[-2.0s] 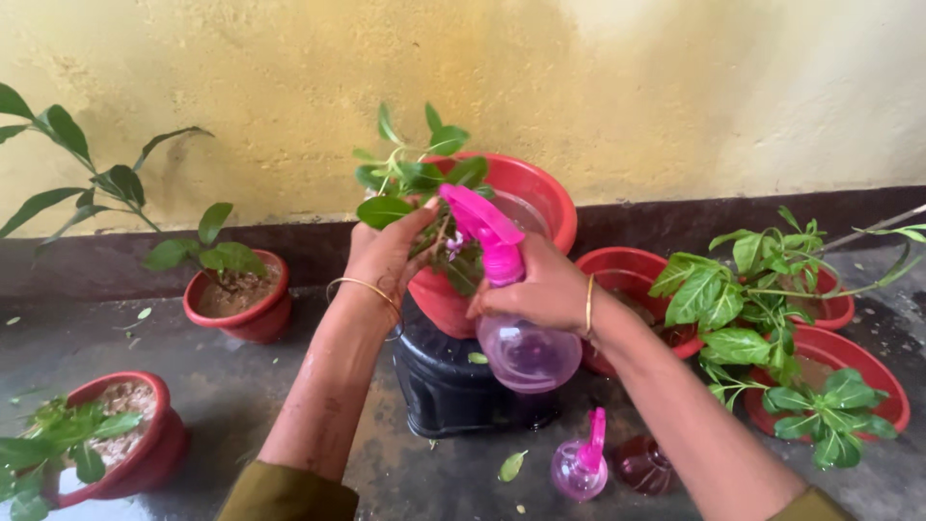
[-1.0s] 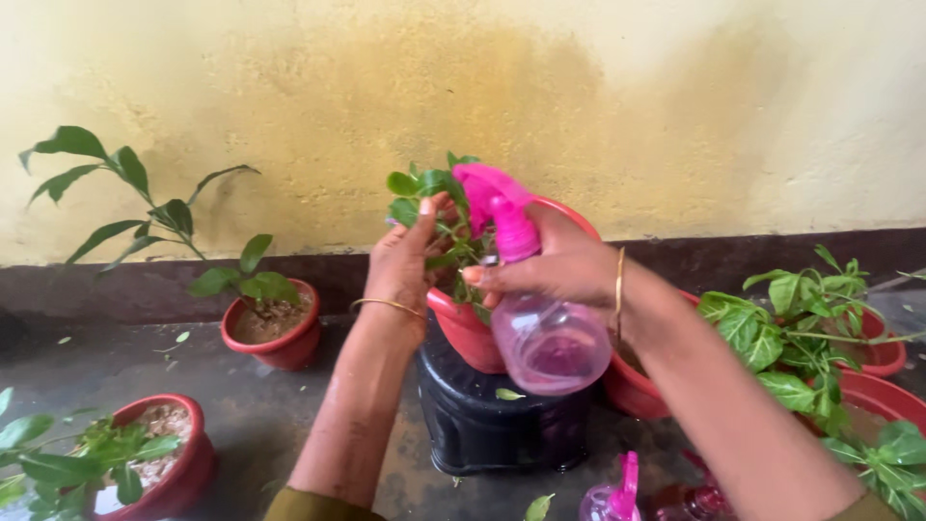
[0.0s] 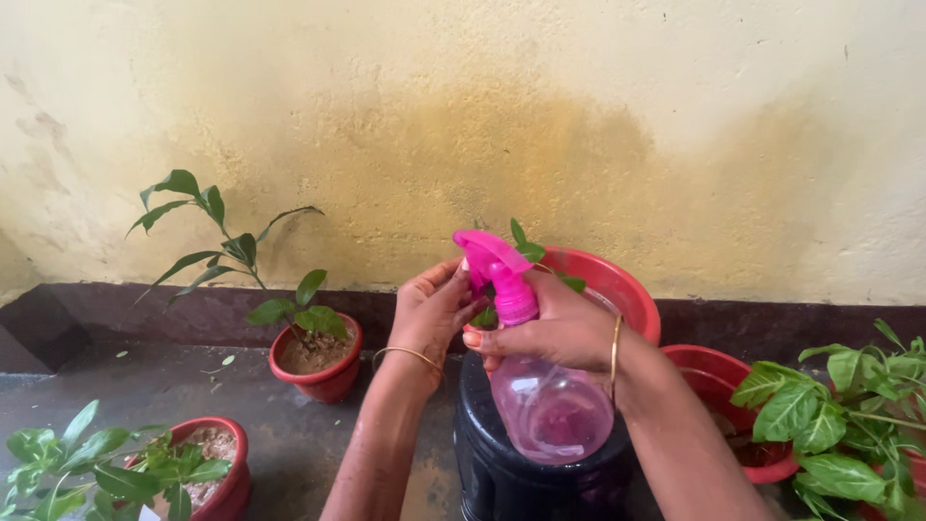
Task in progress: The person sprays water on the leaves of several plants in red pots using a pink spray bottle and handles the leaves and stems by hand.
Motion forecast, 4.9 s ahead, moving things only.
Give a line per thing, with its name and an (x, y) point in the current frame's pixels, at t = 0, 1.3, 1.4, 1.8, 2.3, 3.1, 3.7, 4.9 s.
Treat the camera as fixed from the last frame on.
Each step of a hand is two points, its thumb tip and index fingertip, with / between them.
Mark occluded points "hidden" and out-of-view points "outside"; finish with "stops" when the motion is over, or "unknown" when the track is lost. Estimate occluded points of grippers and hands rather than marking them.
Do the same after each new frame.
pink spray bottle: (538, 369) (528, 408) (525, 406) (539, 401) (530, 402) (569, 423) (573, 415) (584, 370)
leafy plant with small pink flowers: (499, 275) (490, 273) (493, 268) (492, 271) (497, 271) (493, 269) (501, 269) (494, 293)
left hand: (463, 265)/(476, 262) (419, 247)/(428, 252) (421, 239)/(429, 245) (450, 261)/(446, 250) (462, 265)/(456, 249) (446, 299)/(460, 300) (457, 306)/(472, 299) (477, 266)/(463, 262)
right hand: (472, 340)/(464, 262) (484, 386)/(474, 300) (486, 387)/(479, 304) (493, 377)/(490, 304) (477, 369)/(485, 295) (521, 399)/(509, 355) (524, 391)/(517, 344) (533, 328)/(528, 272)

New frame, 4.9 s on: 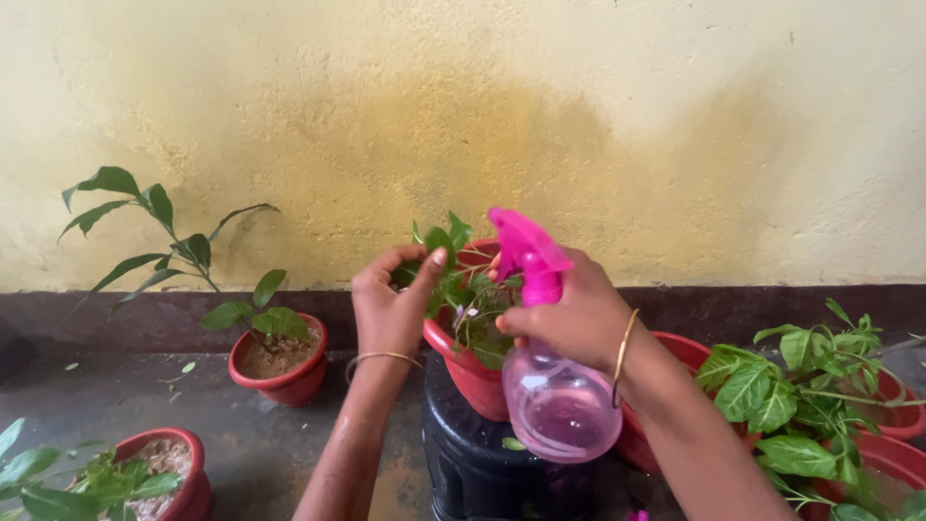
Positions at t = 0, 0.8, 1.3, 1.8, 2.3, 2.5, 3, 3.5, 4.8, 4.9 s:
pink spray bottle: (554, 359) (532, 400) (529, 401) (536, 407) (531, 404) (529, 399) (546, 389) (566, 380) (543, 386) (543, 386)
leafy plant with small pink flowers: (463, 285) (445, 272) (444, 271) (445, 271) (444, 276) (443, 279) (452, 286) (470, 300) (457, 301) (452, 299)
left hand: (445, 257)/(431, 254) (429, 256)/(427, 246) (435, 267)/(428, 242) (417, 251)/(422, 250) (429, 261)/(431, 254) (434, 258)/(435, 248) (461, 275)/(442, 243) (476, 299)/(473, 277) (441, 260)/(439, 248) (414, 247)/(431, 236)
right hand: (502, 319)/(496, 262) (472, 354)/(467, 311) (474, 356)/(462, 305) (482, 364)/(476, 314) (474, 360)/(466, 307) (477, 351)/(469, 302) (493, 347)/(484, 288) (512, 333)/(510, 299) (493, 342)/(482, 288) (488, 342)/(486, 297)

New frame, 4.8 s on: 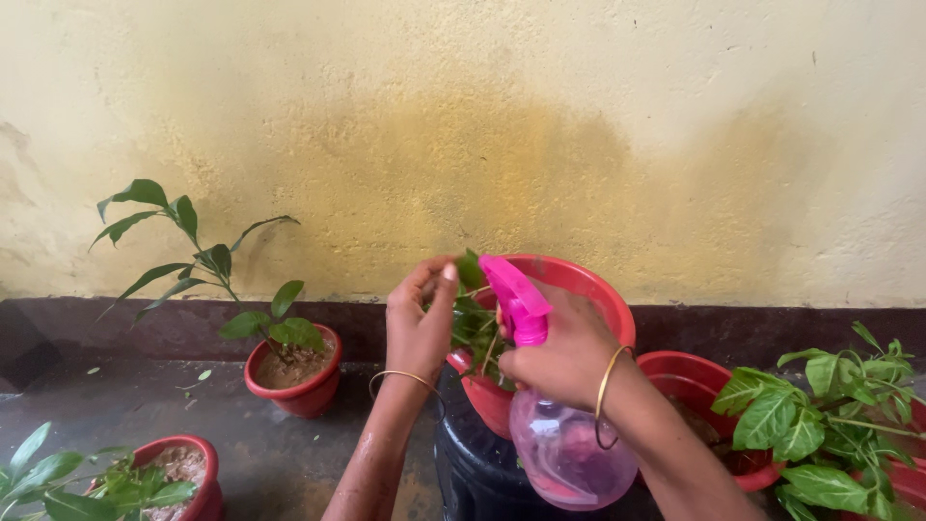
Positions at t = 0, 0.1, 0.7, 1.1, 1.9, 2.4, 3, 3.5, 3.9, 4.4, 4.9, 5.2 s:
pink spray bottle: (558, 405) (559, 405) (553, 412) (564, 415) (600, 387) (644, 358) (620, 376) (636, 368) (635, 361) (630, 370) (637, 376) (644, 372)
leafy plant with small pink flowers: (472, 316) (468, 314) (469, 307) (478, 307) (499, 312) (500, 321) (523, 309) (523, 240) (530, 227) (514, 245) (522, 277) (520, 284)
left hand: (457, 275)/(455, 263) (431, 261)/(447, 250) (442, 279)/(429, 260) (450, 266)/(441, 239) (458, 271)/(463, 241) (444, 312)/(429, 296) (512, 355)/(509, 337) (505, 272)/(502, 262) (495, 245)/(552, 255) (488, 252)/(537, 267) (480, 273)/(494, 290) (487, 288)/(494, 291)
right hand: (509, 358)/(498, 304) (504, 359)/(502, 313) (482, 372)/(478, 313) (505, 373)/(495, 313) (547, 344)/(549, 319) (602, 317)/(596, 261) (581, 334)/(576, 282) (592, 327)/(595, 290) (590, 318)/(595, 288) (586, 327)/(584, 287) (589, 332)/(591, 294) (595, 326)/(597, 297)

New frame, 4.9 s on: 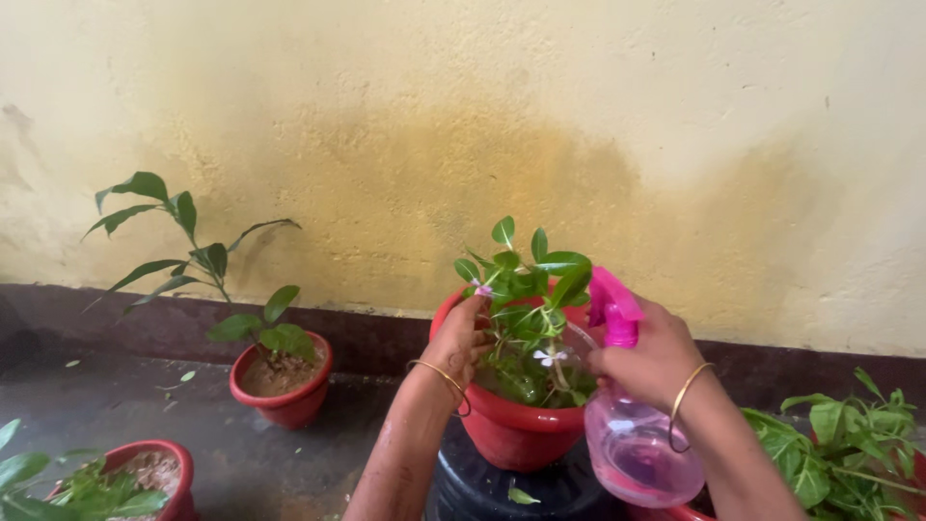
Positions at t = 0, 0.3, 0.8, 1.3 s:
leafy plant with small pink flowers: (524, 297) (522, 303) (529, 312) (526, 262)
left hand: (482, 290)/(494, 307) (489, 306)/(495, 308) (504, 345)/(494, 327) (559, 366)/(569, 327)

